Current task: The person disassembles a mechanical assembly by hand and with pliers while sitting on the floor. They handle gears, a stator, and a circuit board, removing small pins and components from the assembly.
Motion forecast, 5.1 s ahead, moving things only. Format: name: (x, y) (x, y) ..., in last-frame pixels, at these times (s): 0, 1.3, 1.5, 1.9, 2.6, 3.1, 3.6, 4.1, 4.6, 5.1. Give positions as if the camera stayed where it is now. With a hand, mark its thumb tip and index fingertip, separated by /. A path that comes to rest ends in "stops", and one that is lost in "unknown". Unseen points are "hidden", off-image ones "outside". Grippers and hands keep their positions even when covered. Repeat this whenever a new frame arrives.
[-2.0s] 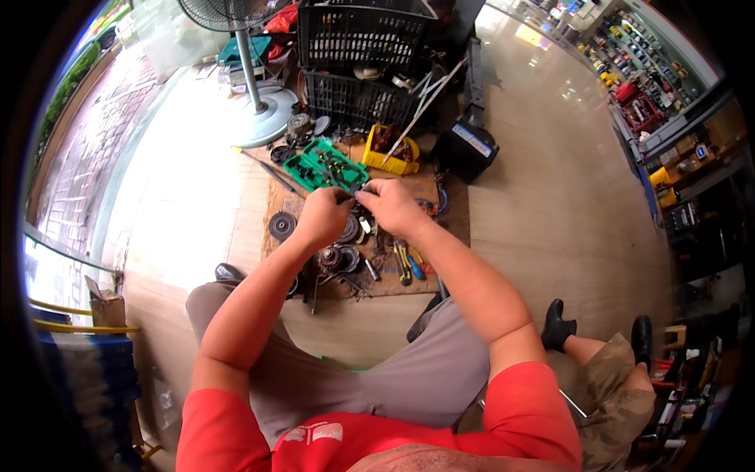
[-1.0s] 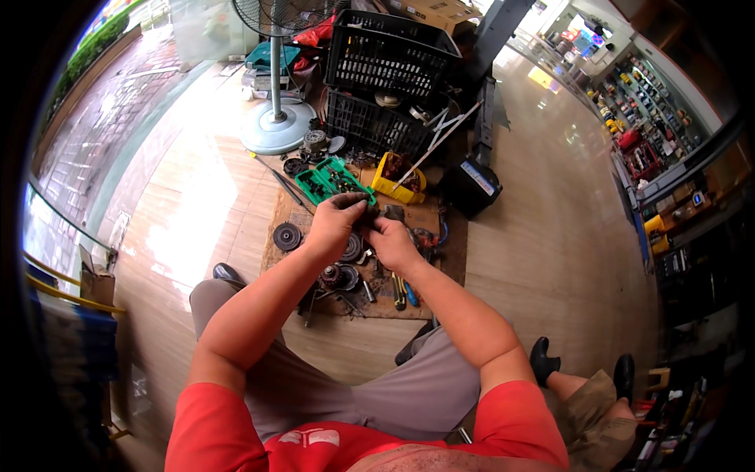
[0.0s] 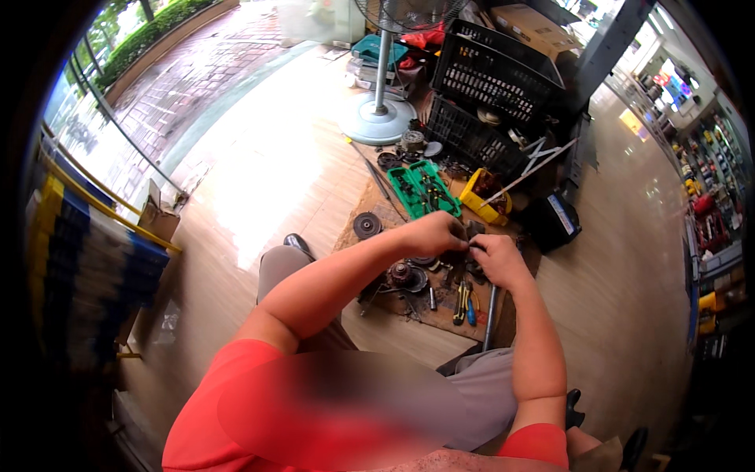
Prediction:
small dark metal part with thin wire: (468, 243) (469, 231) (468, 228) (465, 229) (458, 231) (473, 238) (460, 232) (448, 231) (449, 238) (465, 239)
left hand: (466, 247)/(463, 247) (459, 231)/(455, 230) (462, 216)/(458, 216) (464, 214)/(464, 211) (446, 184)/(452, 188) (464, 233)/(466, 239) (458, 224)/(457, 228) (451, 202)/(456, 201) (442, 188)/(450, 192) (461, 224)/(462, 230)
right hand: (470, 250)/(471, 246) (474, 235)/(475, 235) (468, 235)/(467, 236) (457, 238)/(452, 238) (464, 239)/(462, 234) (482, 241)/(486, 238) (465, 239)/(465, 241) (451, 239)/(450, 235) (454, 245)/(454, 244) (470, 244)/(476, 243)

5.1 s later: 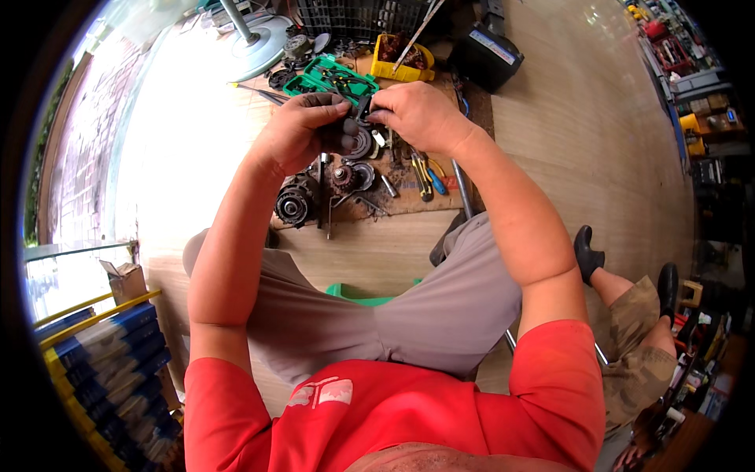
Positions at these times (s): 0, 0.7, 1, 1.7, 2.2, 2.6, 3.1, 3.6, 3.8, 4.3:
small dark metal part with thin wire: (360, 116) (367, 110) (374, 93) (348, 115) (365, 101) (365, 107) (357, 102) (352, 129) (356, 130) (348, 123)
left hand: (342, 103)/(350, 108) (362, 121)/(373, 115) (342, 100)/(357, 87) (326, 85)/(335, 71) (355, 106)/(370, 99) (362, 116)/(371, 116) (327, 94)/(338, 93) (342, 123)/(345, 130) (357, 145)/(354, 144) (332, 102)/(342, 100)
right hand: (371, 119)/(381, 113) (378, 105)/(385, 102) (379, 95)/(382, 93) (357, 123)/(356, 116) (372, 100)/(371, 97) (367, 106)/(365, 116) (358, 109)/(355, 123) (359, 138)/(360, 134) (362, 131)/(369, 128) (353, 128)/(355, 128)

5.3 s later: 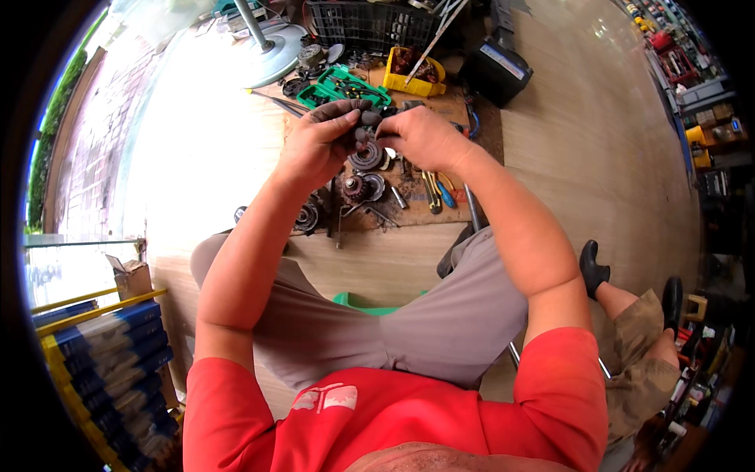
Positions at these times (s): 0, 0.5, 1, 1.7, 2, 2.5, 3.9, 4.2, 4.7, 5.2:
small dark metal part with thin wire: (374, 133) (381, 123) (379, 114) (358, 136) (371, 133) (389, 129) (349, 132) (354, 127) (376, 125) (378, 141)
left hand: (351, 113)/(364, 104) (370, 137)/(381, 130) (350, 110)/(362, 101) (332, 100)/(345, 87) (343, 108)/(359, 97) (377, 147)/(386, 137) (343, 110)/(353, 100) (348, 111)/(359, 103) (367, 124)/(380, 120) (373, 139)/(378, 144)
right hand: (379, 144)/(379, 139) (394, 121)/(399, 117) (387, 119)/(390, 118) (366, 145)/(362, 140) (382, 139)/(380, 133) (393, 123)/(405, 118) (352, 137)/(348, 133) (352, 134)/(358, 119) (368, 140)/(365, 122) (367, 154)/(363, 137)

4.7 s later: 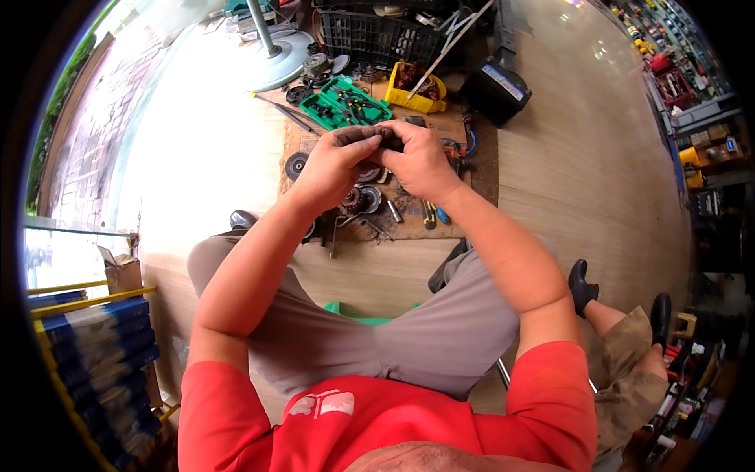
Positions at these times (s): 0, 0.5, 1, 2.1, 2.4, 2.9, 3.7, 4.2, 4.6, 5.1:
small dark metal part with thin wire: (382, 139) (382, 155) (363, 135) (378, 134) (362, 139) (355, 152) (359, 144) (360, 153) (372, 145) (375, 153)
left hand: (374, 137)/(386, 135) (377, 153)/(381, 157) (309, 103)/(331, 98) (340, 116)/(365, 132) (324, 106)/(347, 106) (324, 113)/(345, 116) (304, 100)/(354, 104) (304, 101)/(350, 102) (363, 146)/(365, 160) (368, 169)/(371, 166)
right hand: (373, 153)/(371, 136) (371, 167)/(368, 150) (363, 144)/(358, 145) (387, 137)/(392, 132) (368, 148)/(371, 142) (363, 159)/(362, 155) (368, 152)/(364, 146) (370, 161)/(368, 153) (391, 150)/(394, 150) (388, 156)/(388, 153)

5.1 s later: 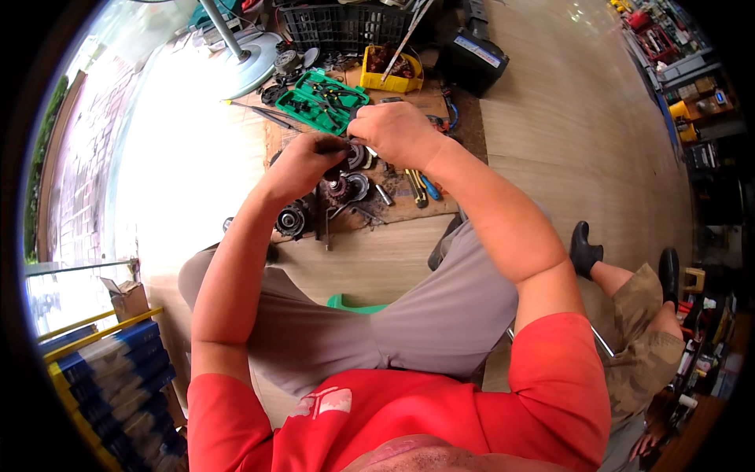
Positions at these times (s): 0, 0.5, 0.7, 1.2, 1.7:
small dark metal part with thin wire: (349, 138) (349, 135) (350, 137) (348, 134) (347, 122)
left hand: (344, 155)/(348, 151) (341, 144)/(344, 141) (345, 141)/(347, 143) (340, 132)/(340, 122) (343, 145)/(335, 128)
right hand: (362, 139)/(362, 136) (361, 136)/(355, 128) (364, 141)/(354, 126) (359, 138)/(357, 131) (352, 115)/(355, 119)

